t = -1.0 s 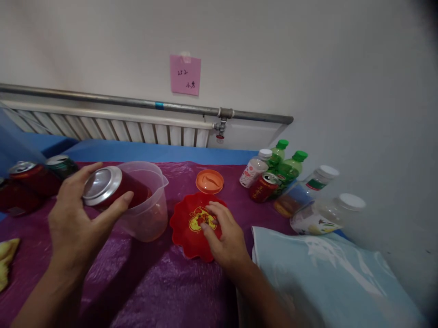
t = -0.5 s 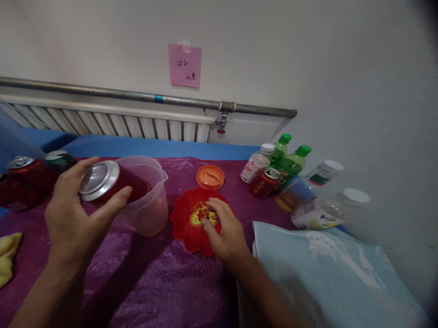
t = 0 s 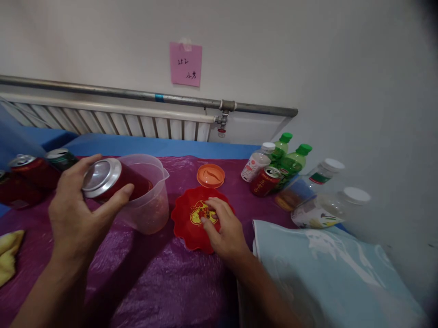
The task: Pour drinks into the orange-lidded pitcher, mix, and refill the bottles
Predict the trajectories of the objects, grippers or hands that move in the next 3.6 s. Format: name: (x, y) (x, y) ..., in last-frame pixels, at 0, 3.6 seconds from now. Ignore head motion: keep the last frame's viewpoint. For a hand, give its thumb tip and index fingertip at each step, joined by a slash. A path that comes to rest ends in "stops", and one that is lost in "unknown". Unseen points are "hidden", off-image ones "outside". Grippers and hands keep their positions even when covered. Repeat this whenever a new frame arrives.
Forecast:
red drink can: (266, 180) (156, 242)
left hand: (127, 180)/(101, 152) (127, 261)/(154, 231)
right hand: (207, 218)/(202, 203) (164, 251)/(161, 229)

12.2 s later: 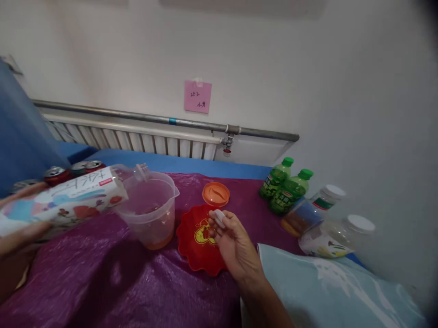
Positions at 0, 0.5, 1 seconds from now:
white bottle cap: (218, 218) (151, 219) (131, 245)
right hand: (220, 216)/(222, 215) (142, 236)/(156, 213) (126, 265)/(121, 240)

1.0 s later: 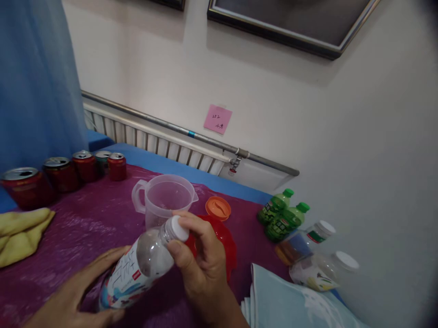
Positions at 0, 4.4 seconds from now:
clear bottle with white, pink and blue label: (137, 269) (100, 166)
white bottle cap: (178, 229) (97, 150)
white bottle cap: (346, 261) (179, 239)
right hand: (171, 244)/(174, 222) (207, 229)/(204, 210)

